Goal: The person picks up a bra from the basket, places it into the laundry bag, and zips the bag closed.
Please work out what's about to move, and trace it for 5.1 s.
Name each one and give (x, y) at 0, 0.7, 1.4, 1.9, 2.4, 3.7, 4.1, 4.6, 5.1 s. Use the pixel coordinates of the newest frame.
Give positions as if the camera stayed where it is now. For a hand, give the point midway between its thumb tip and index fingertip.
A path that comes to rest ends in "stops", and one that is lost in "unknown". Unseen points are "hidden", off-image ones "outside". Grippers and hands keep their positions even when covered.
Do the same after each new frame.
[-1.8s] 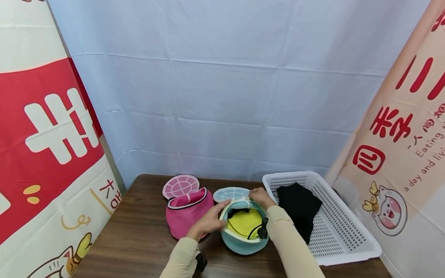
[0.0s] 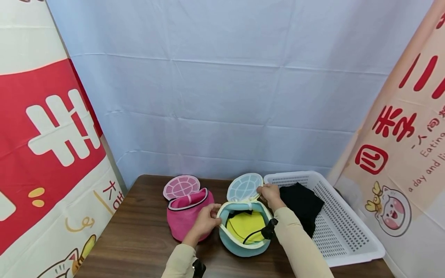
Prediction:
right hand: (266, 190) (268, 184) (269, 184) (269, 187) (271, 189) (269, 200) (270, 203) (272, 205) (274, 202)

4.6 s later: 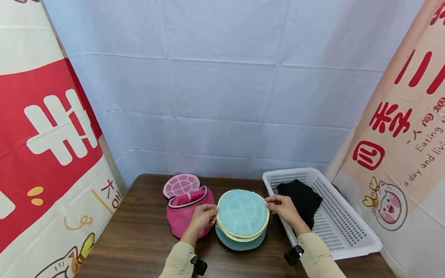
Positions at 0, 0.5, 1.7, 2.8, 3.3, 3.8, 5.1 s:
left hand: (223, 207) (223, 209) (223, 210) (222, 211) (223, 204) (229, 196) (232, 197)
right hand: (270, 202) (272, 199) (260, 194) (260, 195) (259, 195) (255, 194) (252, 194)

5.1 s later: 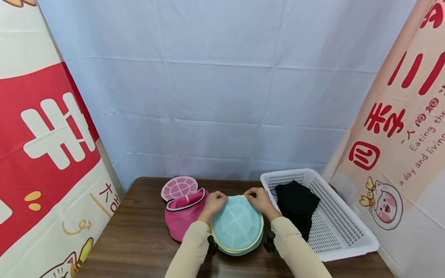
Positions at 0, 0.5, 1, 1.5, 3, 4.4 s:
left hand: (231, 199) (228, 199) (223, 198) (219, 199) (219, 202) (227, 192)
right hand: (250, 195) (251, 197) (256, 197) (260, 199) (264, 199) (262, 195)

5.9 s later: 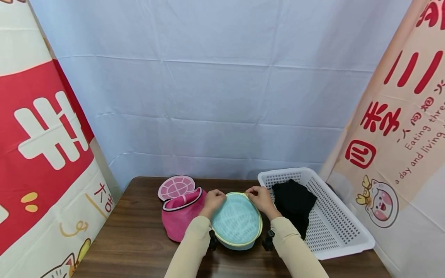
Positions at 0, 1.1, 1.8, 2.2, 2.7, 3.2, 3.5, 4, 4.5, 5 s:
left hand: (230, 197) (230, 198) (228, 198) (229, 197) (229, 198) (222, 196) (220, 197) (219, 197) (221, 199) (225, 190)
right hand: (252, 193) (253, 196) (257, 199) (259, 200) (262, 202) (265, 202) (266, 202) (266, 202) (266, 200) (264, 195)

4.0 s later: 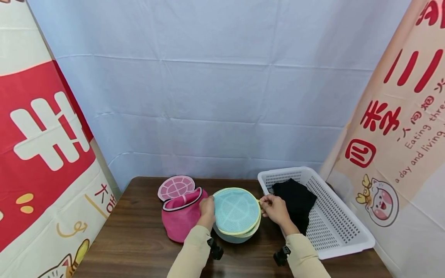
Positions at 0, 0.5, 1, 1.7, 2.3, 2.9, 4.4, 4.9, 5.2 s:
left hand: (219, 197) (221, 199) (225, 190) (229, 188) (229, 192) (227, 194) (218, 192) stops
right hand: (266, 202) (267, 200) (264, 194) (260, 192) (256, 192) (255, 192) (263, 196) (265, 198) (265, 199)

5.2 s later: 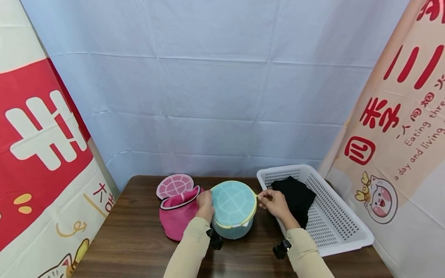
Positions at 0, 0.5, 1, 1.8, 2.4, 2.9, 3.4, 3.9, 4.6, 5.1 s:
left hand: (215, 192) (216, 191) (218, 188) (223, 184) (226, 187) (224, 188) (221, 189) stops
right hand: (264, 198) (264, 197) (264, 195) (260, 188) (258, 189) (258, 190) (259, 193) (263, 196) (267, 200) (268, 204)

